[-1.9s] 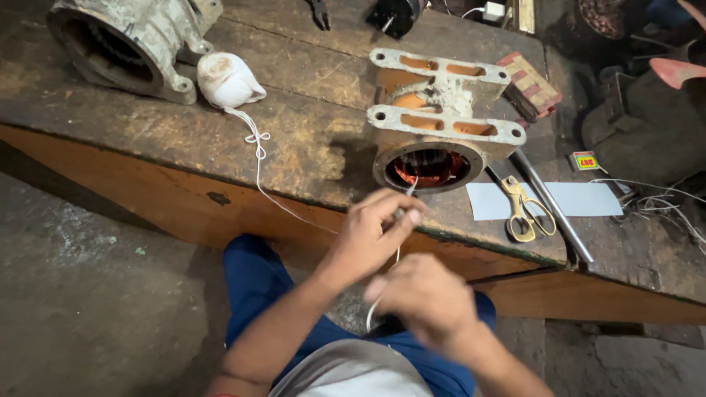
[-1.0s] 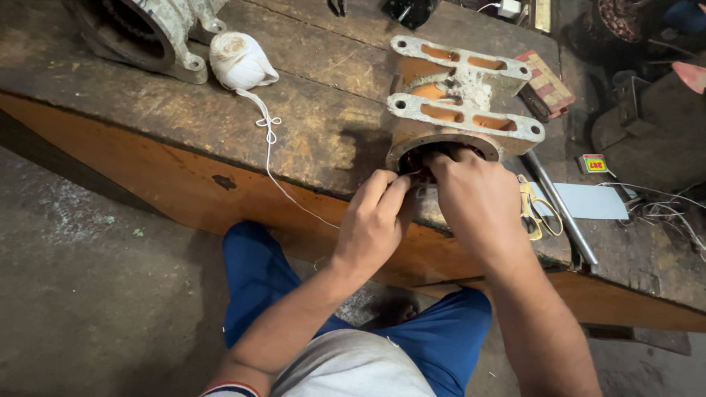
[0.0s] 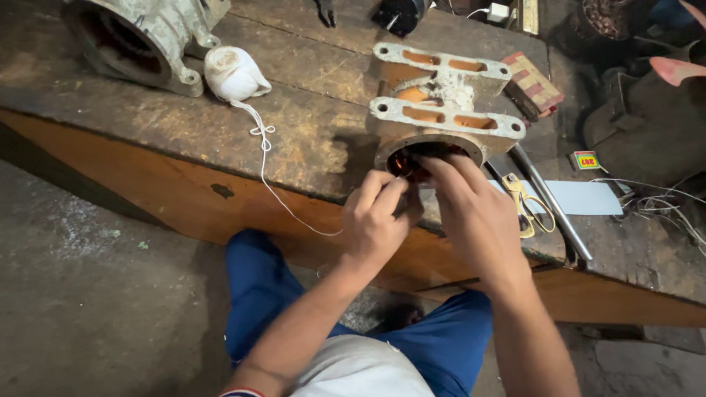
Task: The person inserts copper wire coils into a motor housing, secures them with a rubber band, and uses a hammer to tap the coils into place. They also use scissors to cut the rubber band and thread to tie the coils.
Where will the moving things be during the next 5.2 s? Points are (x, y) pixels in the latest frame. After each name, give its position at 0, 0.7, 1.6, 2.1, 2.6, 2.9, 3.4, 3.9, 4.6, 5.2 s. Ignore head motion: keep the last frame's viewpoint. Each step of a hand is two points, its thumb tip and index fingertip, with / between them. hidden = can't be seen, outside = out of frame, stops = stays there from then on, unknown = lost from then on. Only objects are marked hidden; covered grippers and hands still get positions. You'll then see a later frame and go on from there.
white thread: (338, 232) (416, 199) (418, 239) (417, 193) (416, 193) (417, 188) (414, 195) (415, 192) (418, 184) (419, 190)
left hand: (414, 200)/(407, 183) (420, 213)/(412, 207) (409, 197)/(411, 177) (412, 191)/(417, 172) (413, 187)/(412, 179) (414, 193)/(411, 185) (401, 189)/(414, 177) (394, 191)/(419, 177) (411, 189)/(414, 175) (416, 195)/(418, 183)
right hand: (437, 182)/(431, 164) (417, 227)/(400, 232) (422, 300)/(413, 298) (415, 210)/(430, 200) (421, 202)/(430, 194) (419, 196)/(428, 187) (421, 193)/(429, 187) (420, 192)/(428, 187) (421, 194)/(431, 192) (415, 200)/(425, 194)

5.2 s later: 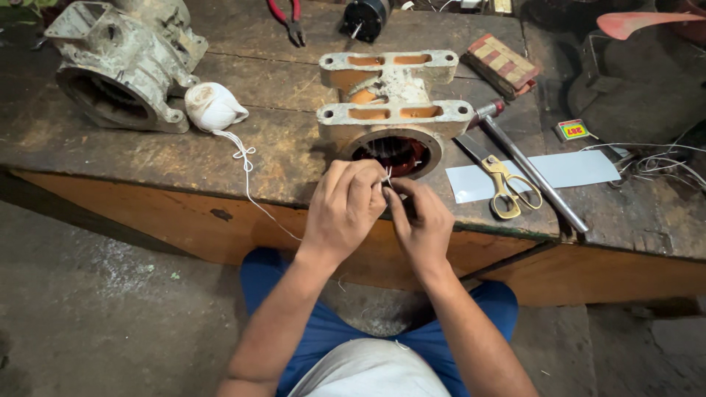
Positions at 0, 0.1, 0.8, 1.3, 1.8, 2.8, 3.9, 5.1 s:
brass-handled scissors: (500, 179) (500, 179) (500, 179) (500, 179) (500, 179) (500, 179) (492, 170) (400, 256)
white thread: (387, 180) (387, 180) (386, 208) (391, 198) (384, 210) (380, 178) (360, 197) (379, 181)
left hand: (381, 184)/(377, 172) (382, 181)/(378, 173) (367, 201)/(364, 190) (397, 157)/(378, 166) (394, 232)/(387, 213) (376, 199)/(369, 193) (359, 192)/(347, 178) (373, 195)/(367, 194)
right hand: (389, 191)/(397, 182) (392, 193)/(396, 185) (390, 249)/(396, 248) (390, 221)/(390, 224) (379, 278)/(392, 270) (393, 200)/(381, 179) (485, 220)/(497, 194) (421, 294)/(407, 299)

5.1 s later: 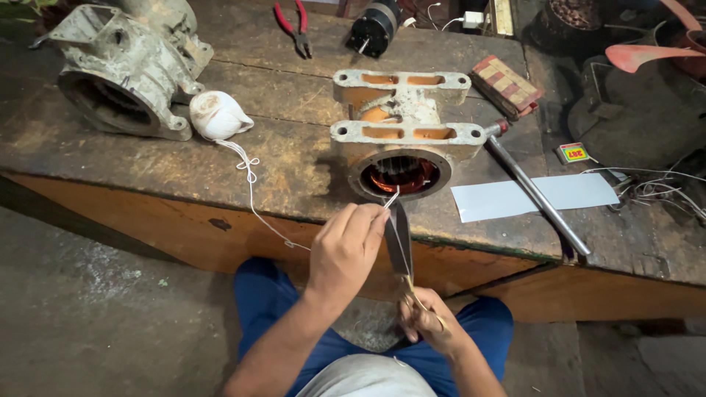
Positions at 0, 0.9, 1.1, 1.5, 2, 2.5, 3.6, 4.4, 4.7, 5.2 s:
orange motor housing with copper coils: (404, 135) (404, 135) (404, 135) (392, 126) (387, 97) (372, 116) (407, 142) stops
brass-handled scissors: (405, 276) (401, 244) (404, 251) (543, 235) (561, 180) stops
white thread: (389, 203) (388, 203) (385, 204) (257, 228) (289, 230) (270, 220) (302, 213) (271, 223) (263, 219) (261, 217)
left hand: (383, 217)/(377, 216) (381, 216)/(375, 214) (377, 216)/(370, 213) (348, 161)/(323, 140) (461, 150)/(408, 103) (382, 154)/(359, 133) (332, 244)/(330, 235) (379, 205)/(371, 182) (375, 169)/(377, 126) (379, 168)/(373, 123)
right hand: (426, 316)/(410, 320) (444, 282)/(406, 288) (431, 291)/(404, 299) (518, 285)/(526, 277) (590, 203)/(580, 197) (480, 196)/(488, 191) (425, 241)/(443, 235) (399, 192)/(410, 191) (403, 189)/(406, 186) (395, 192)/(402, 172)

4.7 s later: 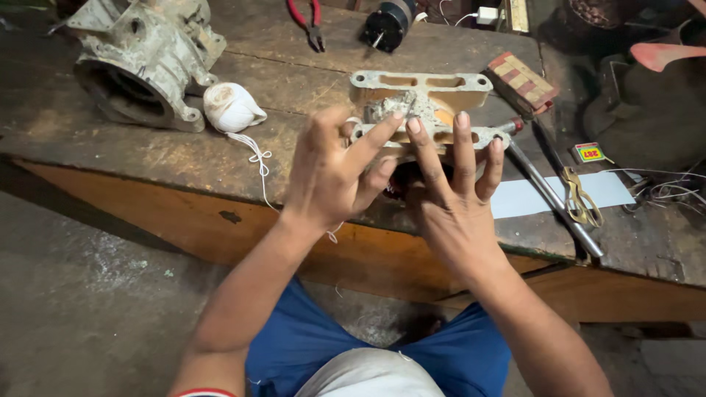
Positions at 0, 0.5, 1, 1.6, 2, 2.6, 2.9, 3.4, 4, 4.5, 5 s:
white thread: (276, 210) (273, 208) (332, 241) (340, 251) (339, 231) (344, 238) (372, 291) (373, 317) (390, 309) (396, 302) (379, 298)
left hand: (388, 163)/(393, 120) (393, 162)/(388, 116) (400, 160)/(391, 119) (367, 203)/(348, 175) (361, 191)/(337, 187) (400, 380)/(415, 371) (372, 284)/(372, 271) (328, 306)/(322, 303) (429, 265)/(434, 244) (429, 256)/(436, 250) (398, 279)/(395, 273)
right hand: (414, 184)/(417, 182) (406, 188)/(414, 167) (415, 181)/(408, 174) (433, 237)/(424, 226) (491, 213)/(493, 191) (428, 341)/(384, 305) (395, 343)/(390, 346) (560, 327)/(543, 319) (439, 312)/(436, 297) (457, 269)/(446, 244) (402, 290)/(405, 282)

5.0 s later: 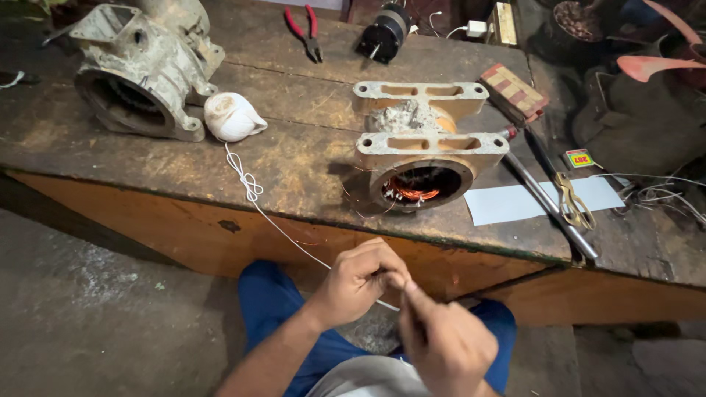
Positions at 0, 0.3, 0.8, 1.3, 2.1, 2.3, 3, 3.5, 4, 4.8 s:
white thread: (386, 303) (354, 318) (386, 304) (409, 250) (411, 226) (405, 232) (398, 203) (331, 271) (335, 264) (411, 215)
left hand: (405, 284)/(400, 279) (410, 238)/(416, 219) (410, 232)/(416, 216) (403, 217)/(401, 199) (403, 235)/(401, 228) (403, 260)/(405, 260) (404, 221)/(405, 204) (393, 218)/(397, 200) (389, 216)/(397, 204) (405, 225)/(399, 220)
right hand: (408, 295)/(411, 287) (390, 310)/(394, 299) (422, 217)/(431, 204) (427, 194)/(436, 190) (431, 249)/(434, 234) (405, 291)/(403, 275) (432, 217)/(429, 209) (435, 192)/(427, 186) (431, 193)/(421, 186) (451, 219)/(449, 210)

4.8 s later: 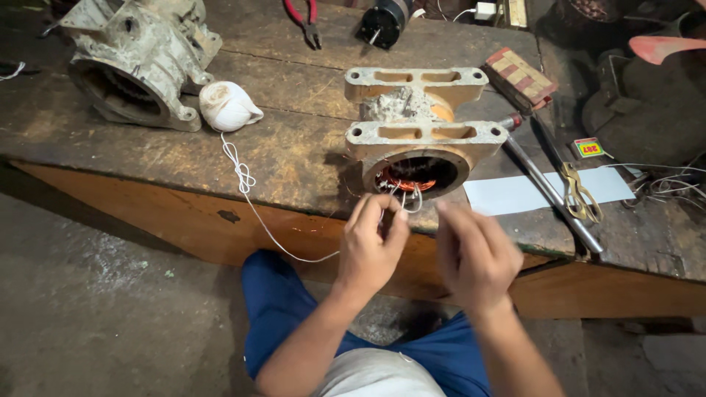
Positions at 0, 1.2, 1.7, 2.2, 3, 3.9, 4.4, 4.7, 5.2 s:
brass-handled scissors: (570, 175) (570, 175) (570, 175) (570, 175) (570, 175) (570, 175) (568, 173) (574, 187) (476, 338)
white thread: (406, 205) (414, 201) (413, 218) (399, 213) (410, 216) (420, 186) (398, 204) (402, 215) (400, 210)
left hand: (401, 215)/(395, 209) (422, 203)/(409, 193) (437, 218)/(408, 225) (403, 249)/(400, 247) (392, 236)/(409, 216) (384, 206)/(371, 216) (389, 221)/(390, 206) (397, 234)/(390, 228) (391, 226)/(385, 219)
right hand: (447, 209)/(445, 200) (402, 258)/(398, 250) (417, 264)/(419, 259) (405, 239)/(396, 224) (412, 227)/(418, 213) (478, 189)/(471, 206) (582, 193)/(593, 201) (578, 211)/(595, 206) (489, 350)/(467, 345)

